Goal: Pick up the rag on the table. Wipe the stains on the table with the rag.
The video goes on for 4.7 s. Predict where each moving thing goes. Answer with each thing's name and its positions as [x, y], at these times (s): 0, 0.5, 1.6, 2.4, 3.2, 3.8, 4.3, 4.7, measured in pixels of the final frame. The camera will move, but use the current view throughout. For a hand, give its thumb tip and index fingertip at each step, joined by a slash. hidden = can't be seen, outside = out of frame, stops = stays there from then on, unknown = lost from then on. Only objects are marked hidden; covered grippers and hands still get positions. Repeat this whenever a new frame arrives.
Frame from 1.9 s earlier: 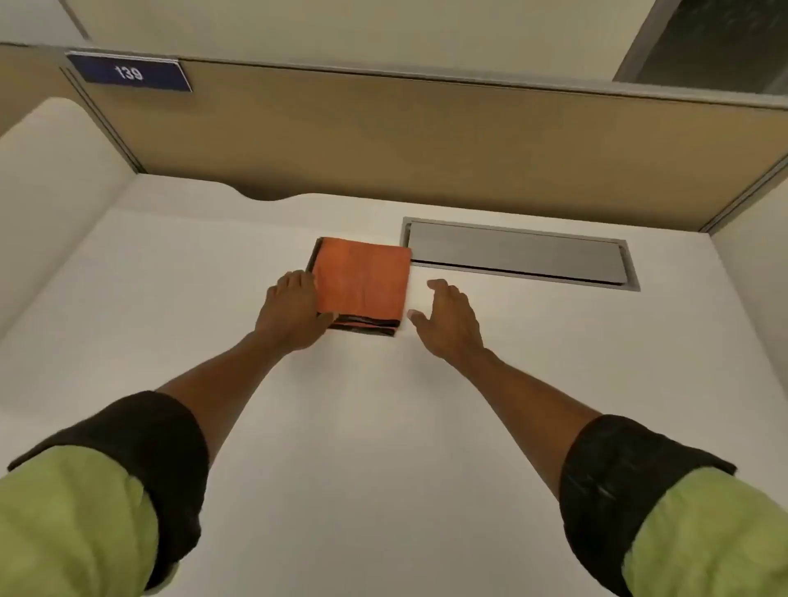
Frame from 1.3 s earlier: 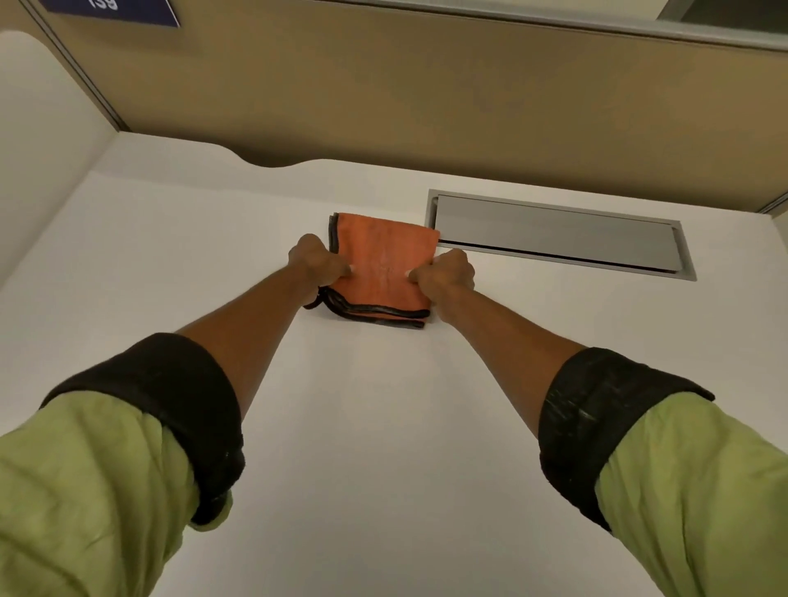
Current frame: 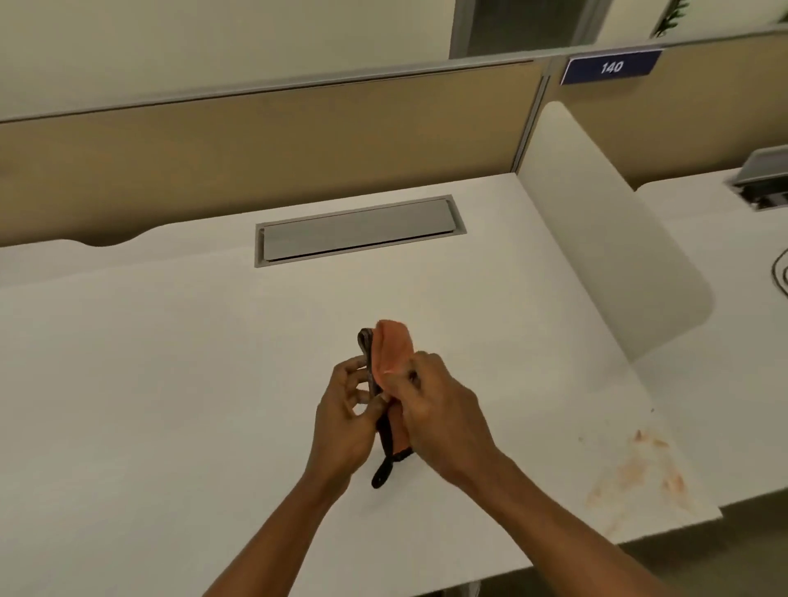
orange rag with black trim: [390, 382] [433, 417] [511, 471] [551, 479] [560, 464] [596, 453] [645, 462] [654, 463]
left hand: [381, 391]/[369, 361] [413, 399]/[413, 398] [489, 454]/[483, 444] [461, 464]/[455, 435] [462, 467]/[459, 429] [485, 458]/[466, 421] stops
right hand: [390, 379]/[395, 382] [448, 473]/[459, 424] [498, 496]/[507, 447] [530, 484]/[541, 430] [535, 473]/[550, 423] [567, 434]/[601, 417] [616, 446]/[652, 426] [627, 449]/[661, 424]

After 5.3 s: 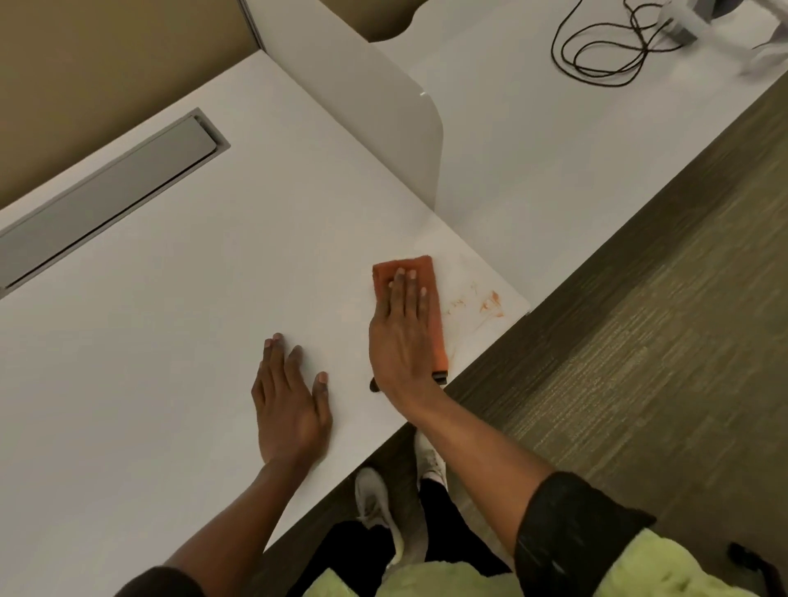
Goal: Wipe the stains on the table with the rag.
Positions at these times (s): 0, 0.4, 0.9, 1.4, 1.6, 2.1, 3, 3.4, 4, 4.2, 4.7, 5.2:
orange rag with black trim: [410, 320] [408, 347] [431, 317] [424, 310] [383, 373] [381, 369] [417, 317] [402, 317] [424, 329] [457, 286] [422, 296] [396, 324]
right hand: [381, 318]/[395, 278] [399, 360]/[379, 311] [417, 328]/[414, 278] [412, 322]/[399, 275] [389, 400]/[345, 360] [379, 386]/[343, 345] [414, 328]/[389, 282] [397, 329]/[380, 279] [412, 342]/[406, 289] [447, 292]/[437, 242] [419, 305]/[395, 260] [390, 339]/[366, 294]

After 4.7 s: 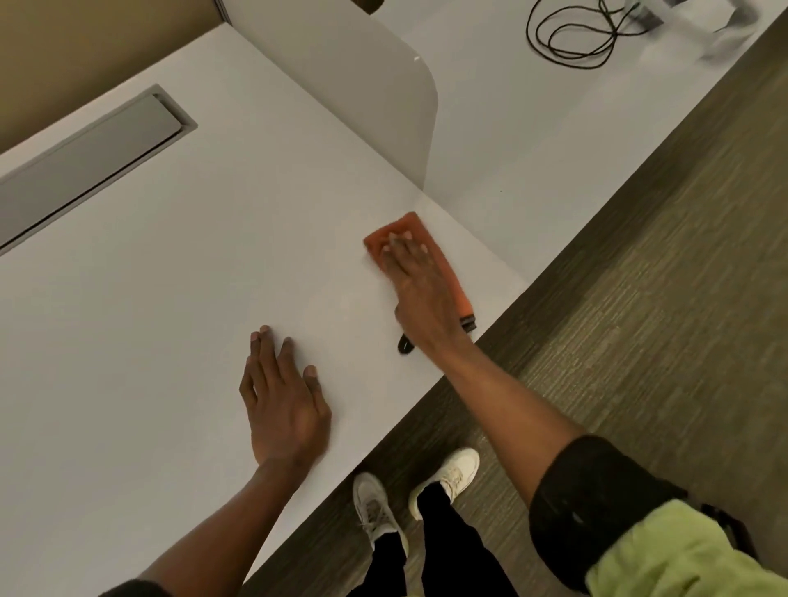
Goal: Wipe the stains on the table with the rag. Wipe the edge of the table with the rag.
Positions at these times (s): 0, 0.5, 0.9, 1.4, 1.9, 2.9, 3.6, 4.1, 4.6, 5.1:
orange rag with black trim: [420, 277] [395, 307] [487, 321] [499, 304] [467, 258] [366, 322] [397, 358] [476, 324] [493, 314] [458, 393]
left hand: [306, 367]/[284, 344] [310, 367]/[284, 339] [307, 369]/[283, 344] [306, 370]/[284, 345] [307, 368]/[283, 343] [307, 365]/[281, 338] [306, 366]/[282, 338] [305, 372]/[285, 346] [306, 371]/[287, 345] [421, 301]/[402, 280]
right hand: [417, 287]/[391, 240] [389, 324]/[363, 276] [466, 340]/[478, 279] [485, 316]/[485, 266] [458, 269]/[441, 221] [372, 348]/[322, 312] [395, 386]/[357, 337] [458, 341]/[458, 286] [480, 336]/[469, 281] [436, 416]/[477, 373]

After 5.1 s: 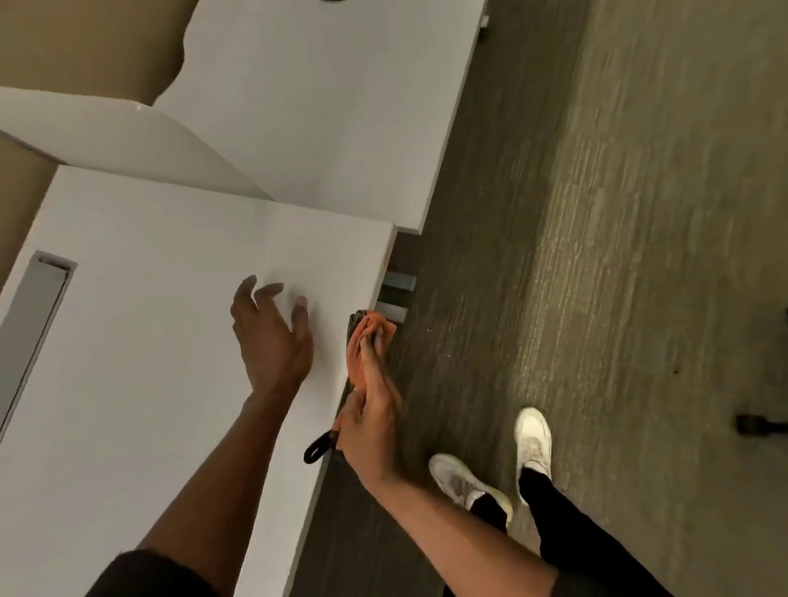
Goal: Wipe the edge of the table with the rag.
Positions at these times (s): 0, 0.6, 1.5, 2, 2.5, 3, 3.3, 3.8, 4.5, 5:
orange rag with black trim: [367, 363] [381, 323] [390, 290] [395, 248] [391, 253] [396, 247] [406, 263] [460, 222] [412, 219] [317, 193]
left hand: [298, 300]/[277, 291] [340, 264]/[310, 260] [340, 263]/[310, 259] [339, 265]/[310, 259] [340, 266]/[310, 260] [341, 267]/[310, 259] [340, 266]/[310, 260] [334, 219]/[306, 242] [333, 231]/[307, 243] [333, 238]/[309, 242]
right hand: [359, 394]/[372, 336] [381, 340]/[394, 292] [383, 319]/[396, 266] [399, 262]/[411, 211] [400, 273]/[406, 217] [401, 248]/[401, 201] [412, 264]/[404, 215] [463, 211]/[441, 190] [438, 227]/[398, 203] [334, 191]/[298, 184]

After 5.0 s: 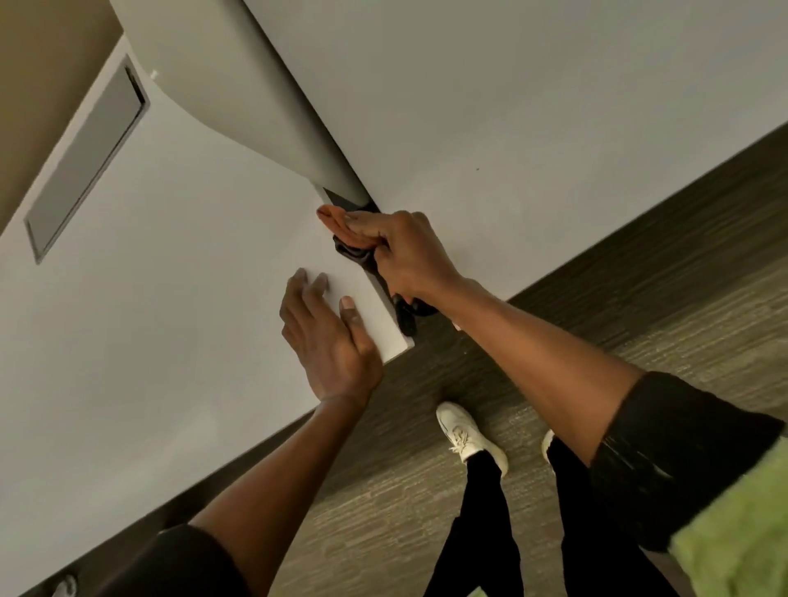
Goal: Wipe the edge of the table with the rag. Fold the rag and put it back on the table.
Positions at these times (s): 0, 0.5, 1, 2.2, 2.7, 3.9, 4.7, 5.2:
orange rag with black trim: [361, 241] [395, 310] [368, 268] [405, 358] [308, 279] [165, 503] [179, 480] [82, 498]
left hand: [345, 302]/[324, 283] [344, 301]/[323, 283] [345, 302]/[322, 281] [335, 301]/[317, 284] [270, 389]/[233, 364] [231, 510]/[156, 488] [195, 538]/[144, 493] [59, 505]/[110, 487]
right hand: [382, 250]/[348, 216] [406, 317]/[389, 279] [375, 278]/[363, 245] [431, 361]/[395, 322] [333, 291]/[283, 278] [183, 522]/[165, 498] [189, 499]/[155, 502] [89, 512]/[59, 497]

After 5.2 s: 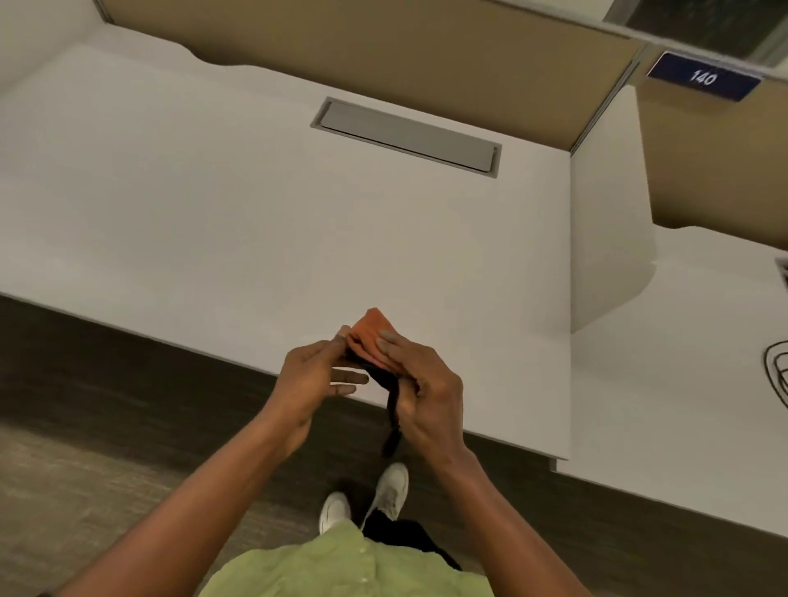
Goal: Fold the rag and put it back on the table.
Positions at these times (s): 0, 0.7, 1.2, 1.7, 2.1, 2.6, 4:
orange rag with black trim: [377, 348] [454, 305] [407, 255] [292, 173] [255, 129] [275, 137] [283, 138]
left hand: [343, 331]/[362, 351] [445, 299]/[440, 302] [348, 243]/[344, 243] [234, 147]/[233, 143] [210, 95]/[205, 93] [248, 100]/[246, 98] [263, 170]/[262, 129]
right hand: [405, 369]/[386, 338] [457, 315]/[469, 299] [466, 243]/[469, 236] [355, 166]/[353, 162] [303, 123]/[303, 122] [316, 118]/[320, 118] [276, 165]/[309, 139]

